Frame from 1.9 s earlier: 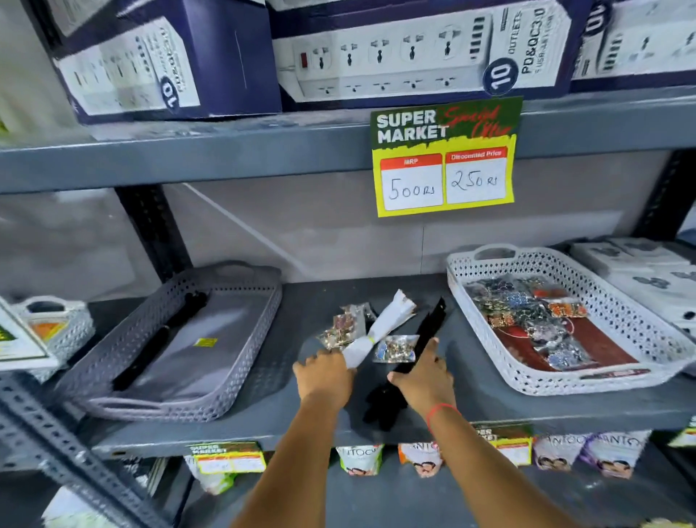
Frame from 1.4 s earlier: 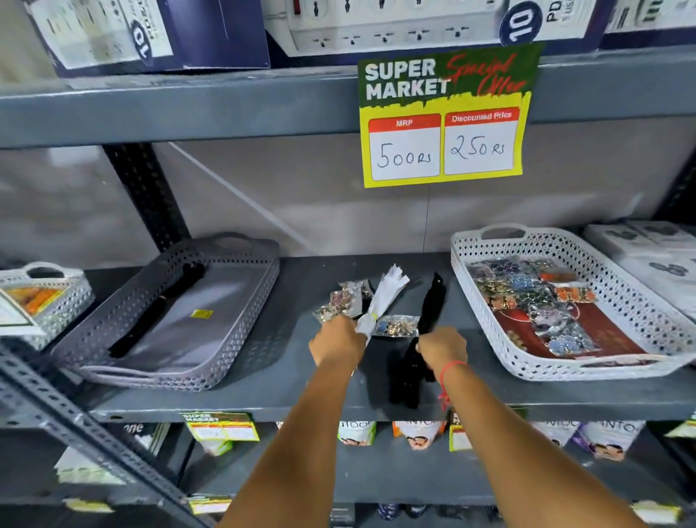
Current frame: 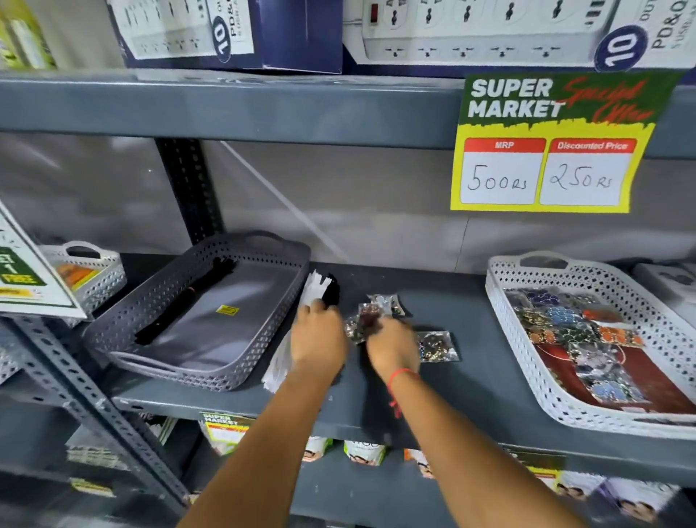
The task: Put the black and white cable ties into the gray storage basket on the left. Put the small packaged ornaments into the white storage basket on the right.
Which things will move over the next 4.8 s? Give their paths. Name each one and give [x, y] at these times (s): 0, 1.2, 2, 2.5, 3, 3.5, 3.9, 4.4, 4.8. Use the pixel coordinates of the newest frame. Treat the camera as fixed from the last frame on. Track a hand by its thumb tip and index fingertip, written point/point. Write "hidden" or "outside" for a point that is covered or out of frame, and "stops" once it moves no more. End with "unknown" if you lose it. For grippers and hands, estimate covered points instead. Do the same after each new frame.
packet of beige and gold ornaments: [355, 330] [417, 387] [407, 388] [407, 388] [407, 388] [409, 389] [416, 397] [470, 345] [563, 349]
packet of bright blue ornaments: [436, 346] [478, 393] [469, 395] [469, 395] [469, 395] [470, 397] [473, 388] [543, 340] [637, 359]
packet of pinkish copper ornaments: [369, 317] [369, 317] [417, 334] [439, 334] [462, 339] [481, 353] stops
packet of pale blue ornaments: [386, 305] [386, 305] [386, 305] [391, 305] [412, 330] stops
left hand: [328, 327]/[324, 319] [400, 405]/[403, 411] [379, 364]/[368, 360] [380, 305]/[378, 293] [397, 332]/[395, 328] [410, 374]/[385, 371] [402, 386]/[404, 378] [454, 332]/[463, 325] [555, 335]/[556, 330]
right hand: [378, 334]/[376, 329] [486, 386]/[486, 361] [423, 325]/[436, 329] [441, 342]/[446, 334] [466, 341]/[476, 329] [485, 380]/[494, 386] [476, 403]/[484, 393] [568, 355]/[563, 345] [677, 371]/[668, 363]

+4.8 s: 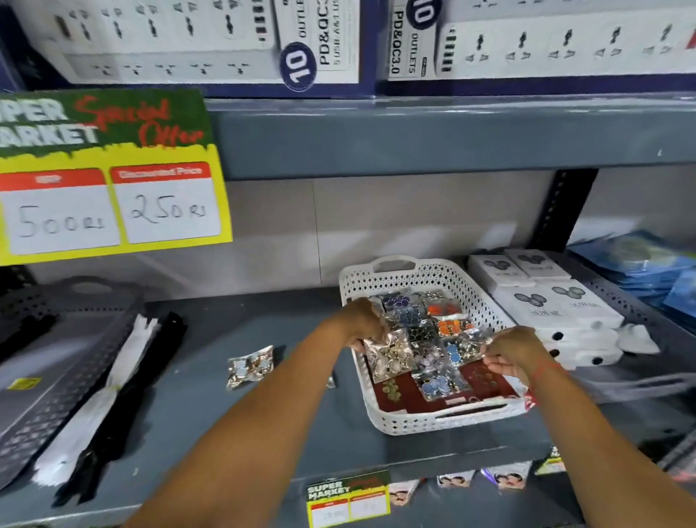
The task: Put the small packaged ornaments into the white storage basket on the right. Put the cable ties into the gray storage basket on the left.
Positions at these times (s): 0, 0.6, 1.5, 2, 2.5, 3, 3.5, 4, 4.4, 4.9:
white cable tie bundle: [104, 394] [104, 394] [104, 394] [104, 394] [104, 394] [104, 394] [113, 370] [124, 392] [141, 352] [35, 321]
black cable tie bundle: [128, 403] [128, 403] [128, 403] [128, 403] [128, 403] [128, 403] [128, 403] [105, 396] [105, 371] outside
packet of pinkish copper ornaments: [331, 381] [331, 381] [296, 376] [374, 324] [475, 370] [477, 374] hidden hidden hidden hidden
packet of pale blue ornaments: [250, 367] [250, 367] [242, 379] [317, 332] [400, 383] [395, 391] hidden hidden hidden hidden
left hand: [381, 342]/[385, 335] [370, 323]/[375, 318] [231, 387]/[226, 375] [298, 333]/[294, 325] [386, 362]/[378, 347] [373, 354]/[374, 341] [79, 418]/[92, 415] [72, 427]/[87, 424] [90, 384]/[108, 387] outside
right hand: [488, 354]/[486, 347] [495, 341]/[498, 337] [305, 390]/[311, 374] [389, 327]/[384, 318] [491, 363]/[493, 366] [505, 350]/[501, 341] [232, 343]/[233, 335] [117, 414]/[134, 408] [139, 384]/[127, 395] [23, 325]/outside

